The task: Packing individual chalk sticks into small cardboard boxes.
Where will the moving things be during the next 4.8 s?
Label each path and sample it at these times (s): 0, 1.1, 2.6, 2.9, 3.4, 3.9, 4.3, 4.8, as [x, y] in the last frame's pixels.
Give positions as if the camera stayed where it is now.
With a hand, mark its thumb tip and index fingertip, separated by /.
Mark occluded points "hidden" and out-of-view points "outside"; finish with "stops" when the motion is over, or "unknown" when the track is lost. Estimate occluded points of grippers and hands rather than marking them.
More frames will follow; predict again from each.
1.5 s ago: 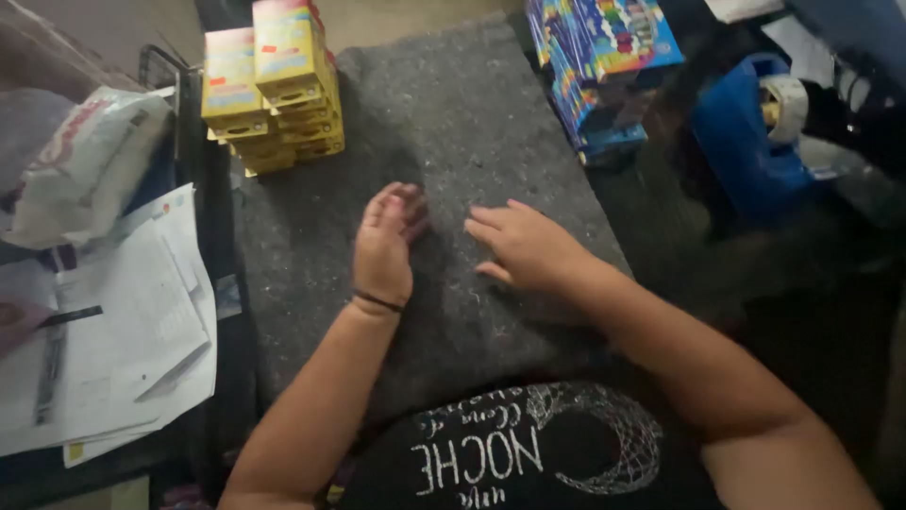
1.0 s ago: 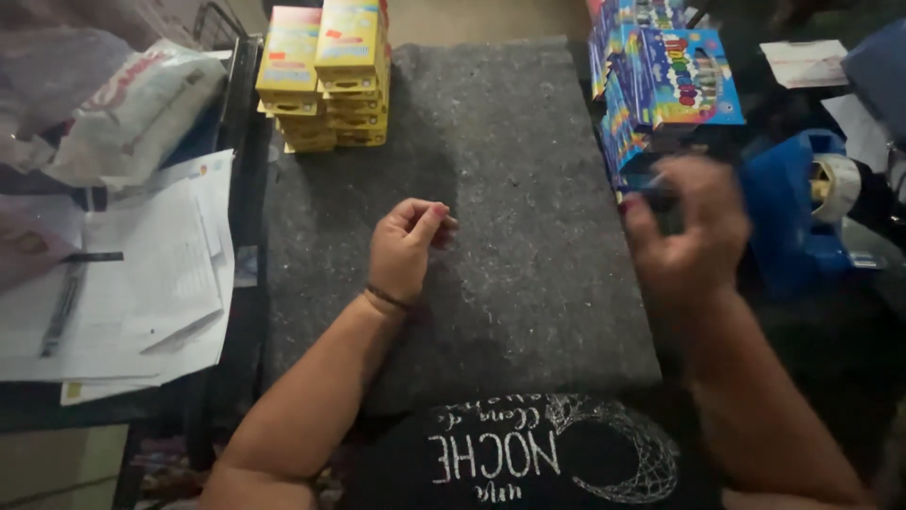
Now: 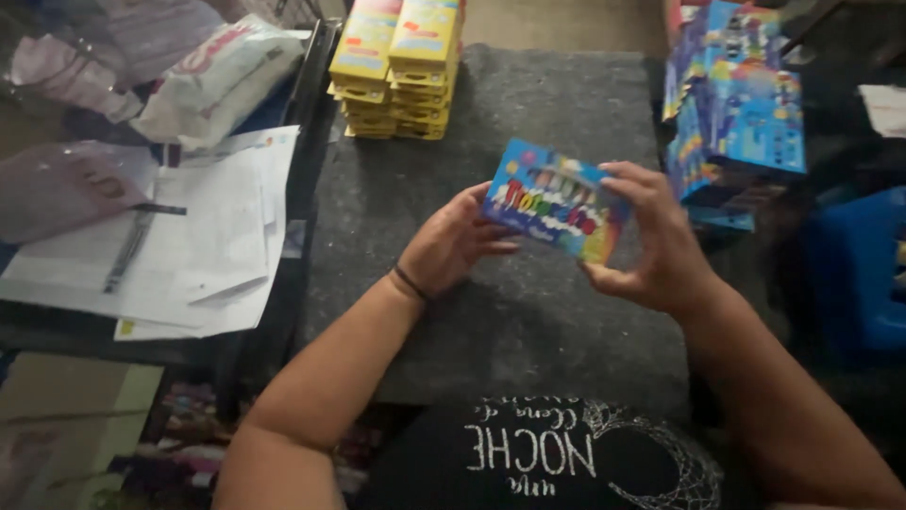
blue rainbow Tintoretto box: [555, 203] [530, 217] [531, 226] [531, 231] [527, 234] [546, 210] [547, 203] [540, 227]
left hand: [469, 199]/[499, 185] [506, 224]/[506, 215] [495, 219]/[500, 208] [500, 225]/[501, 215] [488, 232]/[499, 221] [505, 220]/[511, 223] [503, 218]/[518, 226] [523, 245]/[522, 240]
right hand: [584, 268]/[606, 182] [560, 239]/[562, 197] [541, 239]/[548, 237] [540, 246]/[540, 231] [549, 244]/[539, 218] [562, 225]/[556, 197] [574, 216]/[563, 194] [565, 231]/[547, 221]

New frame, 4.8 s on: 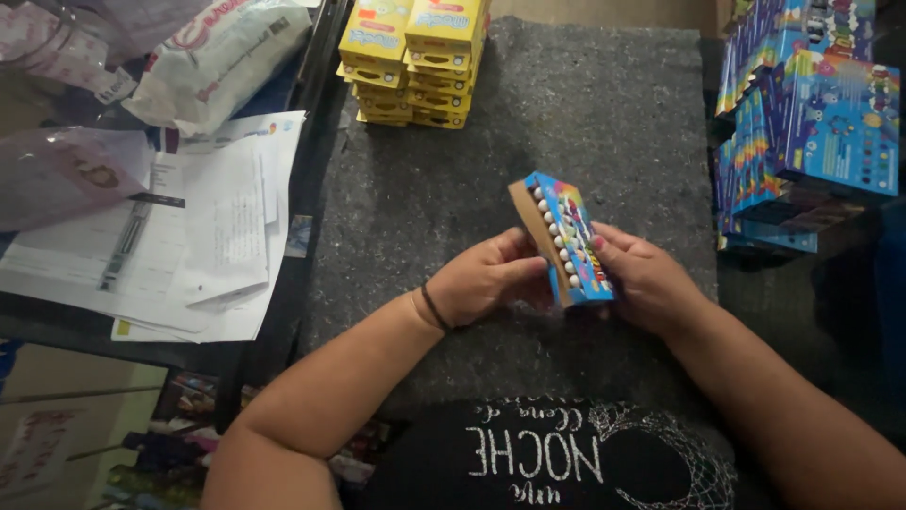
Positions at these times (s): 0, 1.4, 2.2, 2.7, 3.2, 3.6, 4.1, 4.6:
blue rainbow Tintoretto box: [569, 239] [641, 181] [625, 184] [581, 201] [585, 196] [582, 200] [622, 187] [619, 180]
white tube with pink label: hidden hidden hidden hidden hidden hidden [524, 201] [505, 232]
left hand: [549, 260]/[549, 255] [494, 223]/[493, 183] [488, 215]/[505, 193] [556, 266]/[556, 235] [546, 266]/[549, 254] [549, 277]/[550, 262] [503, 216]/[497, 211] [515, 227]/[498, 213]
right hand: [596, 242]/[576, 226] [687, 218]/[716, 166] [667, 196]/[664, 168] [621, 220]/[628, 182] [626, 216]/[633, 179] [619, 218]/[628, 181] [646, 209]/[664, 174] [762, 169]/[860, 130]

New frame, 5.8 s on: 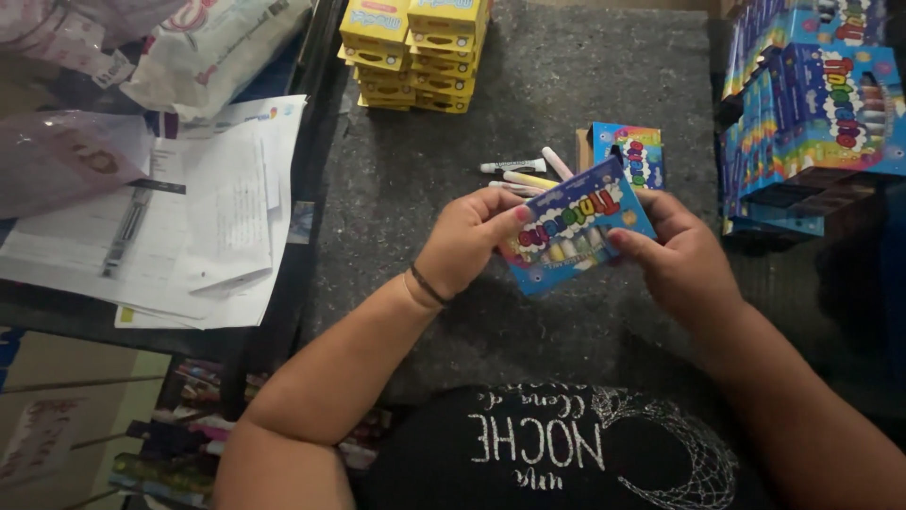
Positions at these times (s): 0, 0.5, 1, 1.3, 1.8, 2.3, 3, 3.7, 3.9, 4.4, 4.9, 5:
blue rainbow Tintoretto box: [576, 227] [571, 217] [570, 227] [572, 230] [574, 229] [572, 232] [569, 224] [558, 226] [555, 241] [580, 249] [600, 238] [608, 226]
left hand: [531, 212]/[533, 208] [548, 237]/[547, 218] [540, 230]/[529, 222] [540, 232]/[527, 220] [540, 234]/[529, 223] [544, 242]/[524, 229] [541, 223]/[513, 227] [517, 199]/[507, 219] [529, 211]/[526, 211] [550, 243]/[547, 238] [544, 255]/[549, 234] [541, 264]/[547, 240]
right hand: [607, 240]/[611, 198] [606, 235]/[601, 208] [604, 238]/[607, 213] [609, 237]/[607, 212] [610, 236]/[607, 211] [608, 241]/[604, 213] [587, 268]/[597, 200] [587, 285]/[600, 197] [578, 347]/[600, 194] [586, 336]/[639, 181] [606, 338]/[662, 172] [630, 325]/[680, 165]

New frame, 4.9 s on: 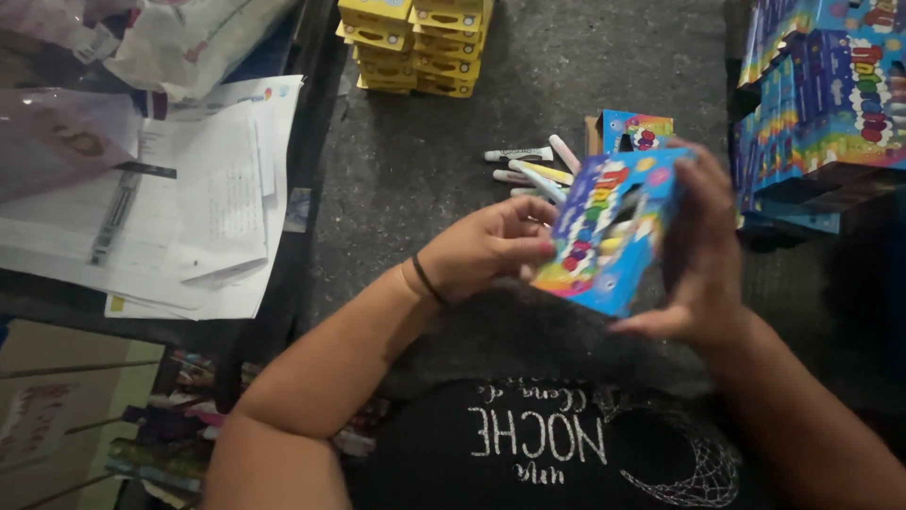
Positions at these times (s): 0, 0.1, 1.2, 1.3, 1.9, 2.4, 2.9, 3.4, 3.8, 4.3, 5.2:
blue rainbow Tintoretto box: [612, 232] [626, 219] [616, 235] [617, 230] [609, 211] [626, 204] [606, 196] [576, 217] [601, 165] stops
blue rainbow Tintoretto box: [864, 96] [864, 96] [864, 96] [864, 96] [864, 96] [864, 96] [864, 96] [864, 96] [880, 103] [584, 196] [584, 214]
left hand: [551, 248]/[556, 226] [547, 258]/[554, 233] [543, 228]/[548, 226] [544, 229]/[557, 227] [547, 243]/[546, 225] [538, 205]/[531, 218] [532, 192]/[536, 185] [525, 202]/[519, 194] [521, 203]/[519, 194] [528, 200]/[544, 183] [539, 218]/[542, 190]
right hand: [615, 337]/[682, 165] [641, 325]/[702, 157] [611, 350]/[677, 183] [614, 347]/[682, 178] [597, 317]/[673, 180] [639, 299]/[705, 147] [607, 278]/[669, 137] [803, 159]/outside [828, 157]/outside [613, 267]/[652, 181] [665, 192]/[656, 176]

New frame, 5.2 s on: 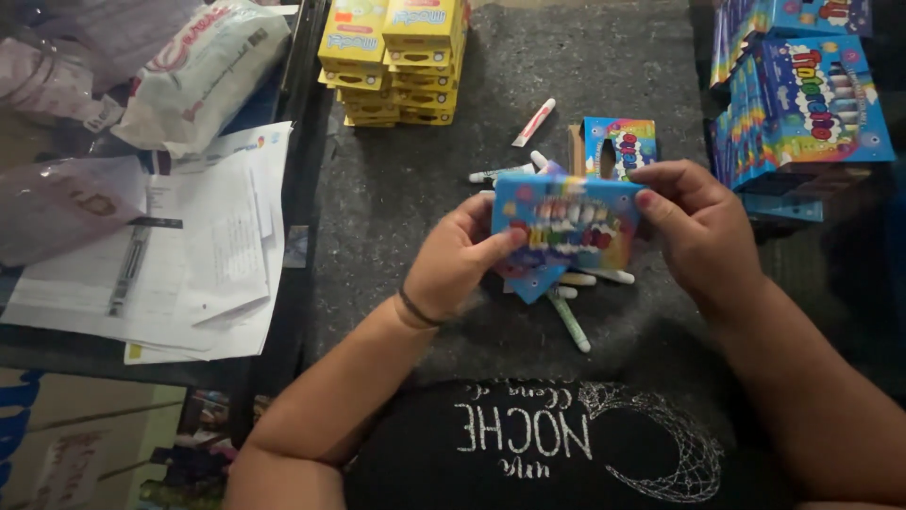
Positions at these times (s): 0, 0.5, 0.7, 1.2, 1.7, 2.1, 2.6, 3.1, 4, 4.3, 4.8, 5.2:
blue rainbow Tintoretto box: [566, 227] [565, 273] [555, 240] [570, 250] [570, 262] [573, 241] [582, 210] [586, 206] [604, 177] [595, 178] [714, 122] [664, 128]
left hand: [522, 235]/[524, 207] [548, 265]/[545, 246] [530, 233]/[527, 223] [521, 247]/[531, 229] [542, 269]/[544, 244] [525, 248]/[537, 234] [538, 256]/[545, 253] [537, 252]/[549, 247] [507, 224]/[509, 208] [562, 281]/[513, 195] [548, 275]/[509, 203] [553, 267]/[529, 204]
right hand: [642, 198]/[632, 184] [601, 227]/[607, 200] [555, 296]/[601, 180] [571, 277]/[613, 172] [566, 288]/[597, 181] [585, 276]/[618, 156] [618, 225]/[634, 168] [632, 211]/[630, 164] [660, 213]/[675, 161] [654, 209]/[663, 171] [728, 191]/[804, 157] [715, 166]/[744, 113]

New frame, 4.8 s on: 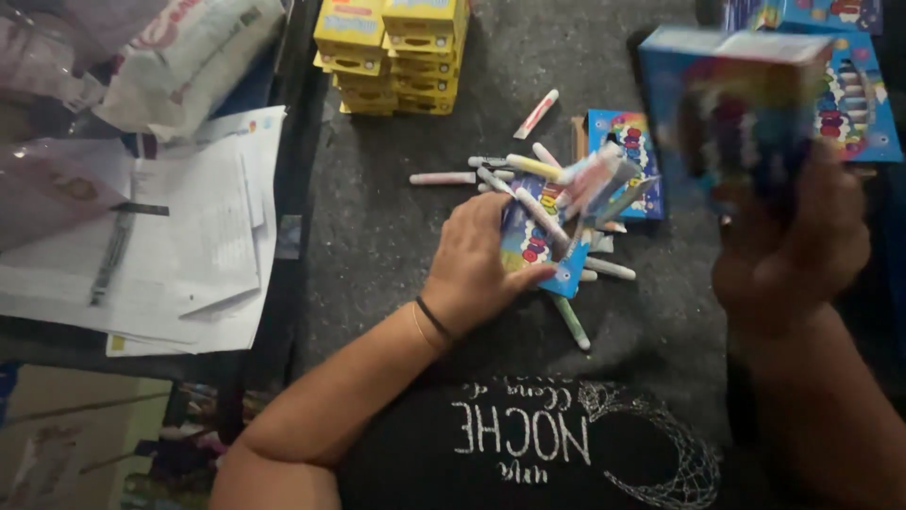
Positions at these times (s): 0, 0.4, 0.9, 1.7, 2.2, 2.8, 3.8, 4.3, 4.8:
blue rainbow Tintoretto box: [736, 120] [681, 125] [631, 146] [570, 209] [572, 174] [577, 183] [570, 179] [580, 180] [589, 166]
left hand: [550, 274]/[511, 199] [556, 266]/[533, 201] [556, 268]/[533, 189] [520, 232]/[502, 172] [510, 226]/[484, 190] [520, 236]/[507, 202] [512, 220]/[514, 183] [483, 201]/[499, 170] [482, 197]/[491, 173]
right hand: [740, 193]/[823, 159] [728, 167]/[760, 112] [691, 177]/[678, 141] [638, 188]/[607, 188] [591, 269]/[670, 140] [602, 254]/[693, 136] [624, 267]/[667, 152] [635, 264]/[687, 141] [642, 216]/[703, 172]

